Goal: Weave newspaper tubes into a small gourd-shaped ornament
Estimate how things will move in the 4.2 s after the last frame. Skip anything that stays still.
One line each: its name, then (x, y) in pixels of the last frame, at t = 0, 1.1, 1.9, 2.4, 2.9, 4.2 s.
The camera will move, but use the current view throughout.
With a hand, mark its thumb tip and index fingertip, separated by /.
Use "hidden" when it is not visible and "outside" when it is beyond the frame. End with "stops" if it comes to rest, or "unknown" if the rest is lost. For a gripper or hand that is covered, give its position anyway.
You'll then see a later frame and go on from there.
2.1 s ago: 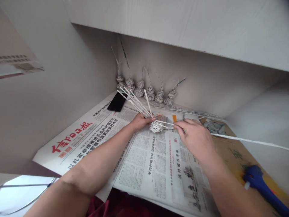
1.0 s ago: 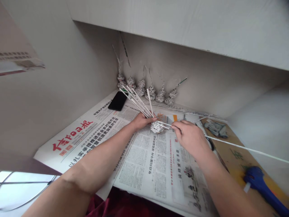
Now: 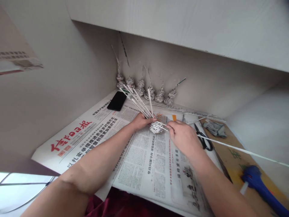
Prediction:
right hand: (169, 126)/(168, 128) (171, 123)/(169, 122) (159, 118)/(158, 119) (158, 120)/(156, 120) (158, 120)/(156, 121) (159, 122)/(159, 123)

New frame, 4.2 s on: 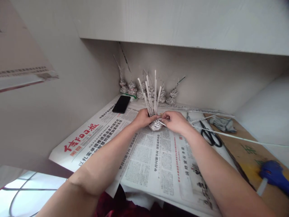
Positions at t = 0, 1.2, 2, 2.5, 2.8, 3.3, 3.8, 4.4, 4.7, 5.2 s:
left hand: (159, 117)/(156, 117) (161, 121)/(160, 120) (161, 121)/(160, 119) (160, 122)/(159, 120) (158, 125)/(160, 120) (161, 126)/(159, 121) (163, 120)/(159, 121) (160, 121)/(160, 119) (163, 121)/(160, 120) (160, 120)/(160, 119)

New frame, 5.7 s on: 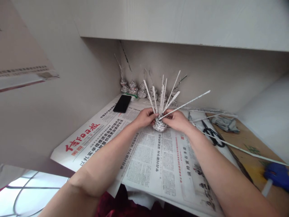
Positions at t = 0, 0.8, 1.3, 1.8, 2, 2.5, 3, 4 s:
right hand: (162, 119)/(161, 118) (163, 119)/(160, 119) (163, 119)/(160, 119) (159, 117)/(160, 117) (162, 116)/(162, 116) (161, 114)/(162, 114) (160, 113)/(160, 115) (163, 122)/(161, 123)

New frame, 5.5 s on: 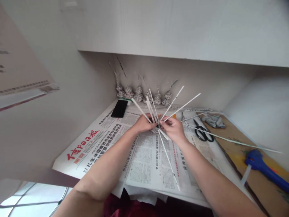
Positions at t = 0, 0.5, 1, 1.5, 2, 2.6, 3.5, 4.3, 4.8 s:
right hand: (159, 120)/(161, 121) (162, 124)/(161, 126) (163, 126)/(162, 124) (160, 126)/(161, 125) (163, 126)/(160, 123) (162, 125)/(163, 125) (162, 126)/(162, 127) (161, 128)/(157, 125) (162, 125)/(160, 125)

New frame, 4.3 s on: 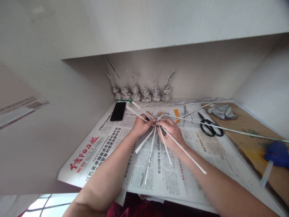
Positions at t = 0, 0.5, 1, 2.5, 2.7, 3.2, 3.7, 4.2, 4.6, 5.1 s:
left hand: (156, 120)/(153, 121) (157, 119)/(154, 120) (158, 119)/(155, 120) (158, 119)/(155, 119) (157, 119)/(154, 120) (158, 118)/(157, 122) (157, 118)/(159, 119) (154, 114)/(158, 117) (158, 123)/(157, 121) (156, 123)/(155, 120)
right hand: (160, 128)/(155, 125) (161, 125)/(159, 125) (162, 123)/(163, 124) (160, 125)/(160, 125) (160, 125)/(159, 125) (160, 126)/(157, 126) (160, 125)/(160, 121) (159, 126)/(159, 127) stops

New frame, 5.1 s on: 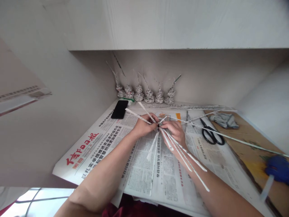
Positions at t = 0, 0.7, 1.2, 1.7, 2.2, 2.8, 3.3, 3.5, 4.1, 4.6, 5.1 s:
left hand: (158, 125)/(158, 122) (158, 116)/(158, 121) (158, 124)/(158, 120) (160, 123)/(160, 121) (160, 124)/(160, 119) (161, 126)/(162, 122) (161, 123)/(160, 122) (161, 121)/(157, 124) (161, 124)/(159, 121) stops
right hand: (162, 129)/(160, 128) (163, 127)/(162, 127) (164, 127)/(164, 126) (162, 130)/(162, 121) (164, 124)/(164, 122) (163, 124)/(165, 124) (163, 124)/(164, 124) (164, 123)/(164, 124) (163, 124)/(163, 126) (161, 128)/(160, 125) (165, 126)/(165, 126)

